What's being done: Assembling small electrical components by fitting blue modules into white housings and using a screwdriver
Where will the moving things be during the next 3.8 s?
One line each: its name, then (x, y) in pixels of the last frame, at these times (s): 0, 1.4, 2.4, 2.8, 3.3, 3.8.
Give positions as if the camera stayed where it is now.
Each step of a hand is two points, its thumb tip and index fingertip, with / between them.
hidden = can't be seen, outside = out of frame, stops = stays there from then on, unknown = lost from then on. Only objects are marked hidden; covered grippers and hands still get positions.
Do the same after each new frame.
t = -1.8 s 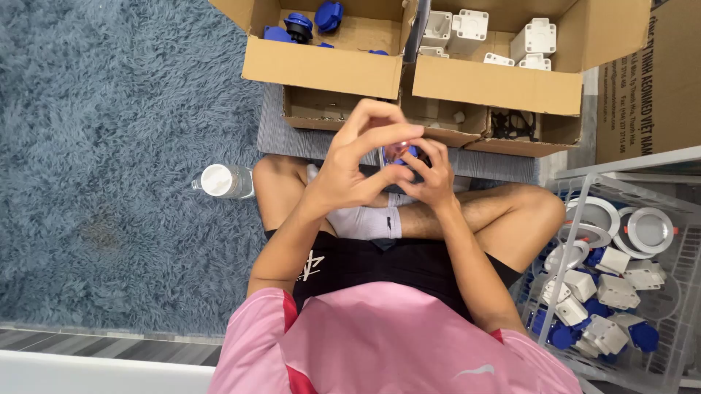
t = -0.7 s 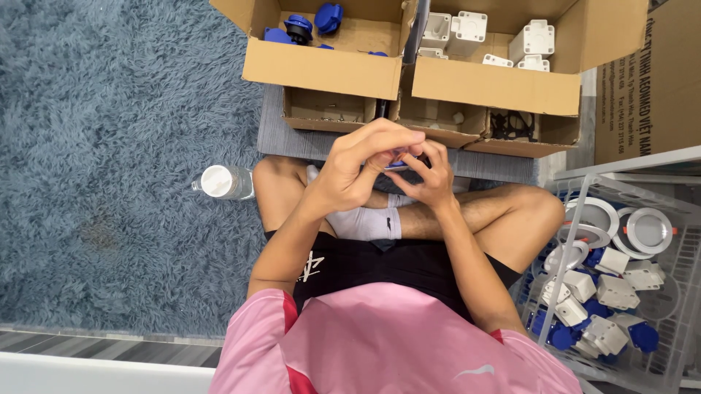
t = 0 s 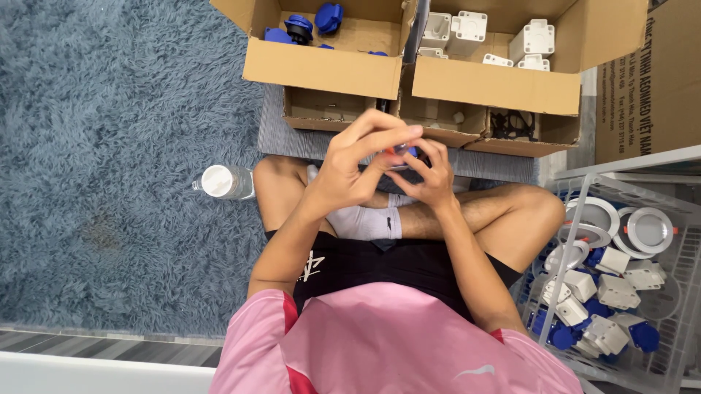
left hand: (402, 158)/(419, 130) (397, 152)/(421, 128) (396, 148)/(418, 122) (413, 160)/(417, 121) (416, 164)/(419, 126) (409, 155)/(418, 117)

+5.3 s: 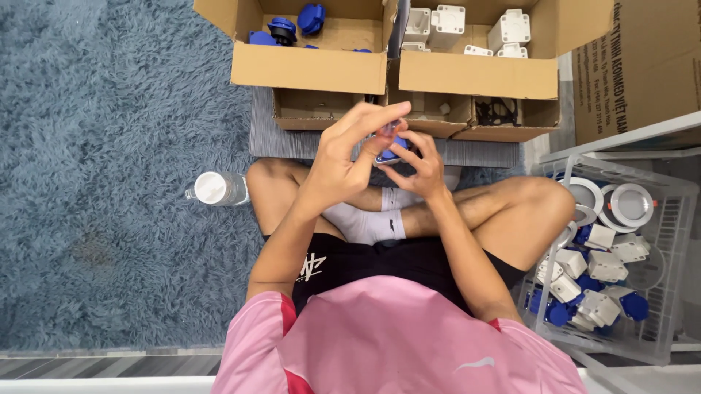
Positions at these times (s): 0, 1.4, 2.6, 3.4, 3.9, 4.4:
left hand: (394, 136)/(411, 106) (380, 119)/(404, 98) (398, 130)/(404, 97) (399, 133)/(404, 95) (392, 132)/(405, 103) (384, 122)/(407, 98)

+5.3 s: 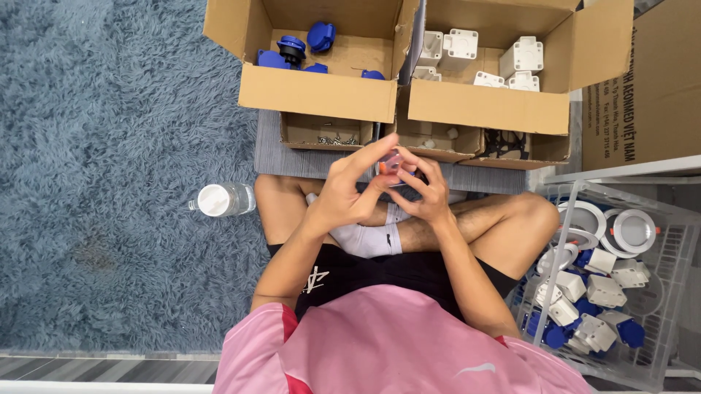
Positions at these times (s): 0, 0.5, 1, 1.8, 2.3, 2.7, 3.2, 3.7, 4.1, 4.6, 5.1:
white socket housing with blue cap: (398, 175) (393, 171) (399, 176) (398, 209) (395, 203) (396, 198) (399, 207) (395, 210) (401, 209) (399, 216) (399, 215)
screwdriver with orange handle: (390, 165) (417, 256) (374, 194) hidden hidden hidden hidden hidden hidden hidden hidden
left hand: (393, 177)/(391, 136) (437, 281)/(458, 272) (396, 208)/(403, 204) (387, 219)/(393, 184) (391, 225)/(389, 186) (398, 220)/(397, 204) (390, 223)/(381, 177) (397, 238)/(389, 195) (401, 236)/(391, 186) (396, 230)/(392, 194) (394, 228)/(390, 186)
right hand: (387, 186)/(395, 171) (387, 187)/(394, 170) (393, 190)/(403, 176) (395, 221)/(407, 205) (398, 224)/(411, 194) (398, 215)/(414, 175) (396, 228)/(410, 191) (414, 225)/(413, 179) (406, 224)/(414, 184) (400, 246)/(410, 189) (401, 234)/(409, 195)

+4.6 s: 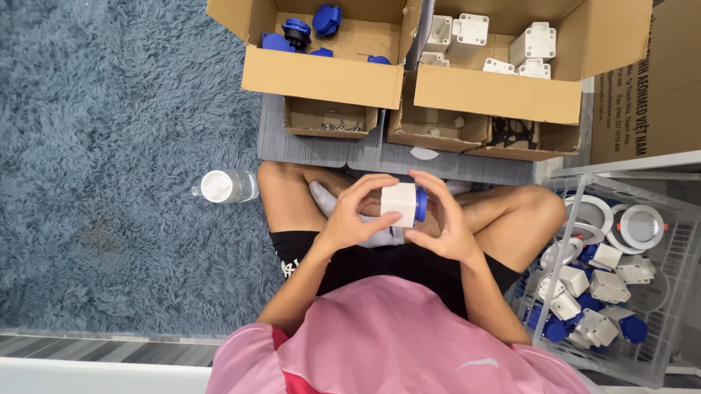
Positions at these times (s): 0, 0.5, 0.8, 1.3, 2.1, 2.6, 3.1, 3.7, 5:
left hand: (399, 218)/(397, 183) (397, 217)/(395, 174) (396, 216)/(398, 186) (397, 217)/(392, 173) (393, 216)/(391, 179) (393, 218)/(389, 176) (384, 207)/(393, 185) (391, 214)/(389, 173) (394, 219)/(393, 178)
right hand: (403, 235)/(415, 178) (404, 224)/(414, 185) (399, 231)/(406, 189) (405, 221)/(410, 183) (397, 227)/(404, 186) (403, 221)/(409, 182) (393, 227)/(396, 199) (403, 219)/(412, 182) (394, 231)/(402, 190)

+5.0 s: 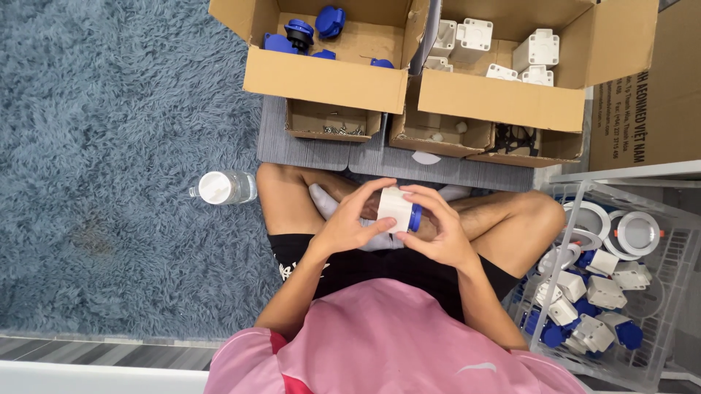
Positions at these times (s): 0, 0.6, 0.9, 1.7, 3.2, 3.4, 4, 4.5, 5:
left hand: (397, 226)/(396, 183) (399, 233)/(401, 197) (391, 222)/(392, 183) (389, 218)/(391, 188) (395, 237)/(392, 188) (392, 225)/(389, 180) (397, 231)/(390, 182) (397, 231)/(394, 191) (388, 216)/(389, 181)
right hand: (396, 237)/(405, 196) (421, 227)/(412, 185) (398, 236)/(405, 197) (398, 235)/(407, 195) (405, 219)/(407, 184) (393, 234)/(402, 193) (404, 221)/(406, 188) (409, 211)/(406, 182) (396, 226)/(403, 195)

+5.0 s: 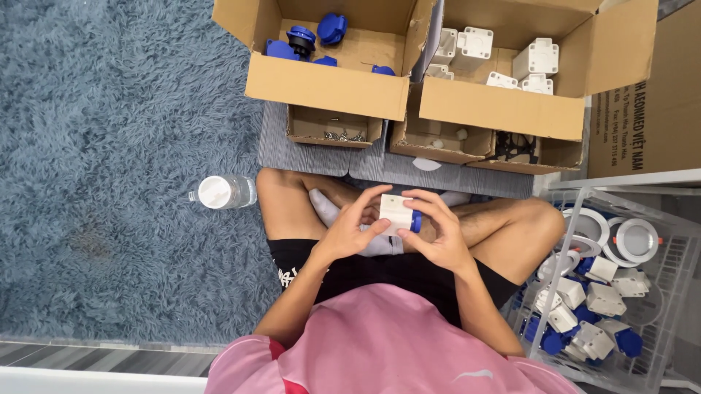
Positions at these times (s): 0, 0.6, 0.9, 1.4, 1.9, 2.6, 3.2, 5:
white socket housing with blue cap: (400, 216) (402, 211) (399, 213) (402, 210) (396, 213) (398, 210) (467, 222) hidden
left hand: (389, 222)/(390, 187) (396, 241)/(395, 197) (391, 226)/(389, 186) (395, 234)/(393, 195) (386, 224)/(386, 186) (386, 222)/(385, 183) (403, 228)/(409, 194) unknown
right hand: (398, 232)/(405, 202) (411, 215)/(410, 188) (399, 232)/(407, 195) (415, 218)/(410, 184) (397, 237)/(402, 202) (402, 227)/(412, 191) (466, 235)/(478, 203) (500, 168)/(502, 152)

